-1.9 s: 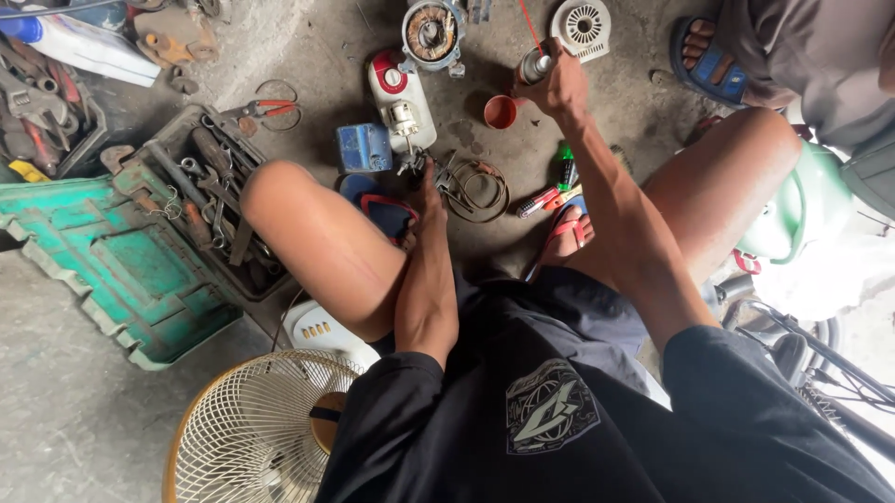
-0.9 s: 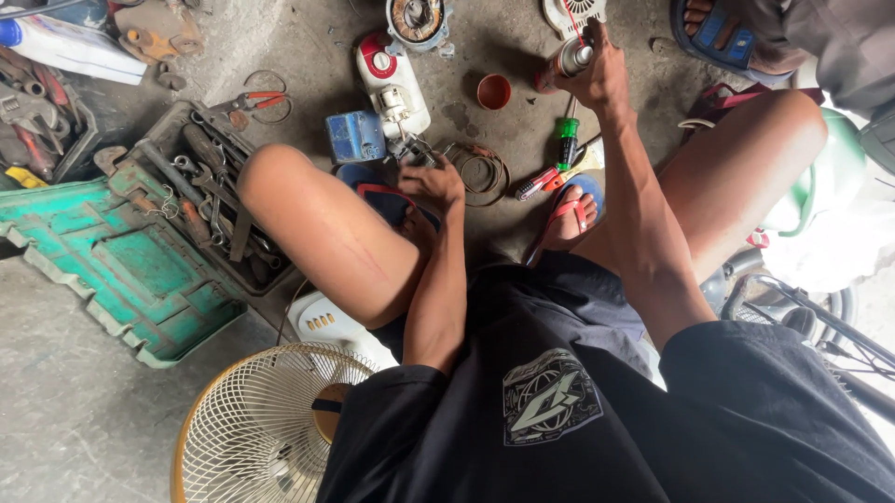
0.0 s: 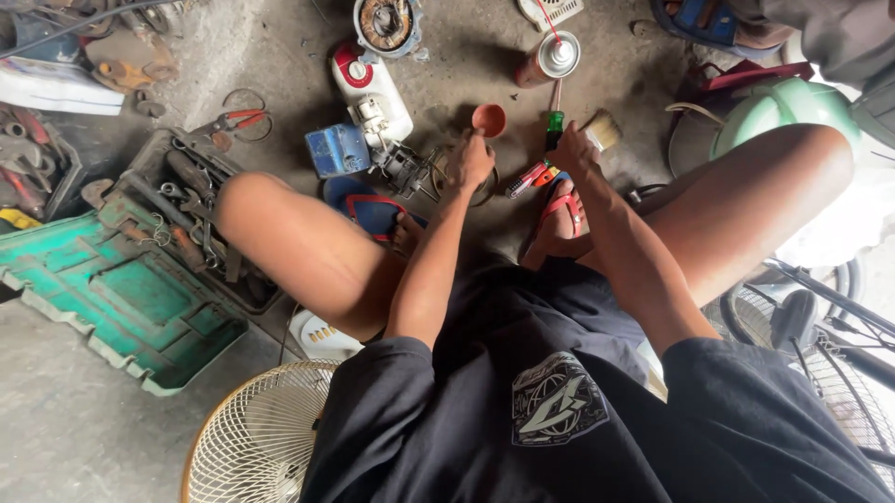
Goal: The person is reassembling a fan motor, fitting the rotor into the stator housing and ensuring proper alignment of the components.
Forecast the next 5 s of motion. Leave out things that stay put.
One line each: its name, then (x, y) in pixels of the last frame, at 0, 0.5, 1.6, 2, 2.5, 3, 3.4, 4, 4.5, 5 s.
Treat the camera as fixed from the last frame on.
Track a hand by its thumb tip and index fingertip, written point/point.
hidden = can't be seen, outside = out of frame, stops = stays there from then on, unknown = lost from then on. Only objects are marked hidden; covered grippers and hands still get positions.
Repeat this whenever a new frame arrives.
red plastic cap: (488, 120) (527, 145) (541, 135) stops
blue electric pump motor with exposed windings: (387, 24) (387, 24) (365, 13) (384, 26) (429, 61) (503, 134) (517, 168) (502, 138) (487, 96) (483, 110)
left hand: (489, 150)/(481, 134) (532, 175)/(528, 156) (229, 41)/(168, 4) (240, 35)/outside (301, 13)/(309, 7) (383, 60)/(459, 72) (429, 137)/(456, 102) (420, 135)/(430, 91) (411, 88)/(433, 70) (431, 129)/(462, 108)
right hand: (546, 152)/(573, 134) (538, 157)/(549, 148) (390, 5)/(385, 9) (405, 21)/(407, 33) (478, 52)/(451, 54) (583, 101)/(555, 119) (606, 102)/(563, 119) (613, 70)/(534, 93) (525, 111)/(551, 50) (465, 126)/(510, 70)

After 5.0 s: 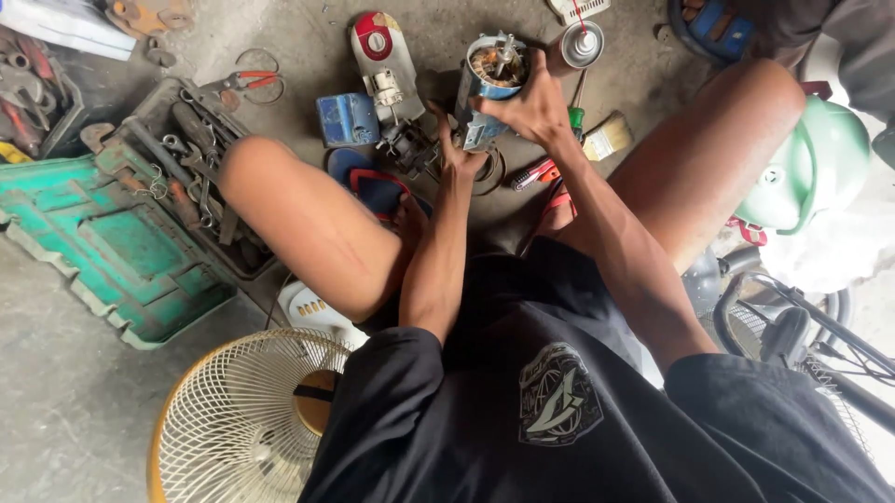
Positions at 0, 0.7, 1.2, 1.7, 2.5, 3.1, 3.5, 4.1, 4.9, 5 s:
blue electric pump motor with exposed windings: (491, 88) (488, 101) (473, 105) (484, 96) (459, 79) (459, 93) (464, 104) (457, 77) (461, 88) (455, 91)
left hand: (437, 106)/(470, 89) (475, 126)/(498, 114) (467, 131)/(482, 126) (475, 88)/(465, 81) (471, 100)/(460, 101) (486, 61)/(415, 44) (479, 76)/(454, 90) (485, 93)/(431, 59) (481, 106)/(432, 57) (463, 81)/(430, 52)
right hand: (471, 103)/(523, 51) (458, 87)/(518, 48) (437, 83)/(484, 39) (447, 65)/(478, 25) (471, 72)/(492, 78) (476, 92)/(493, 91) (482, 99)/(502, 95) (487, 111)/(494, 101) (554, 156)/(563, 153) (553, 160)/(572, 163)

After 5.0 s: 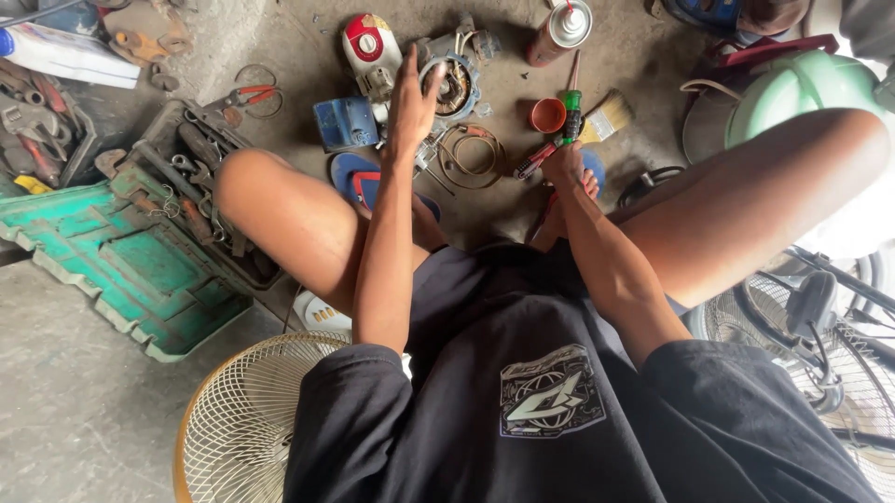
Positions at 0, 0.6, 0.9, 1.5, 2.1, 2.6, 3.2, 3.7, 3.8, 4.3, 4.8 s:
paintbrush with yellow and orange handle: (598, 124) (598, 124) (591, 127) (589, 121) (481, 140) (362, 57) (359, 76) (364, 71) (380, 52) (367, 61) (369, 104)
left hand: (447, 70)/(413, 45) (440, 74)/(438, 66) (452, 76)/(446, 72) (458, 48)/(445, 47) (427, 50)/(420, 41) (351, 51)/(345, 38) (336, 75)/(330, 64) (345, 71)/(332, 52) stops
right hand: (548, 145)/(568, 147) (548, 148)/(556, 161) (545, 141)/(578, 157) (606, 135)/(614, 144) (521, 117)/(529, 103) (430, 14)/(437, 9) (413, 29)/(410, 23) (416, 27)/(419, 19) (429, 13)/(429, 7) (420, 25)/(422, 14) (421, 71)/(428, 62)

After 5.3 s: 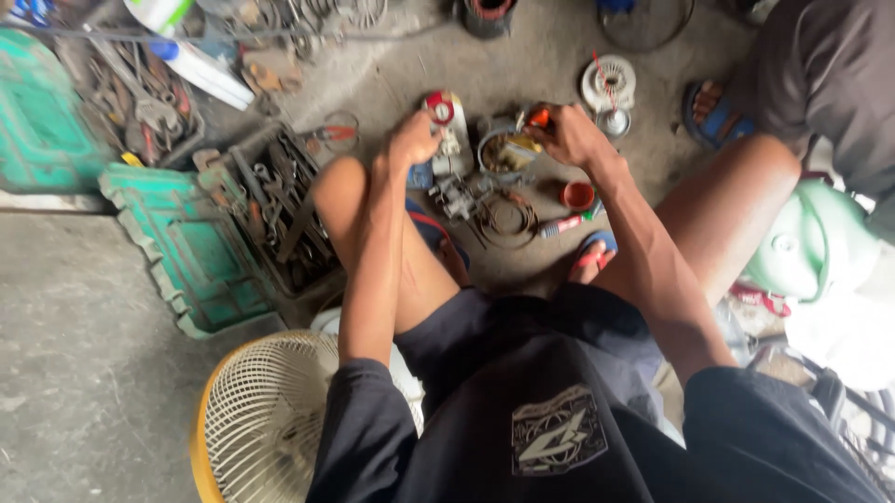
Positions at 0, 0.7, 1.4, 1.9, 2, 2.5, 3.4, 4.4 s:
paintbrush with yellow and orange handle: (526, 138) (512, 151) (530, 136) (552, 109) (535, 137) (512, 105) (507, 114) (583, 140)
left hand: (444, 133)/(439, 124) (448, 140)/(443, 132) (449, 133)/(441, 128) (447, 136)/(440, 123) (450, 134)/(441, 121) (450, 134)/(441, 121) (441, 134)/(434, 117) (464, 131)/(461, 117)
right hand: (528, 135)/(530, 125) (511, 159)/(508, 149) (536, 124)/(538, 125) (559, 99)/(564, 97) (541, 119)/(547, 121) (519, 104)/(523, 95) (514, 105)/(519, 102) (597, 127)/(594, 124)

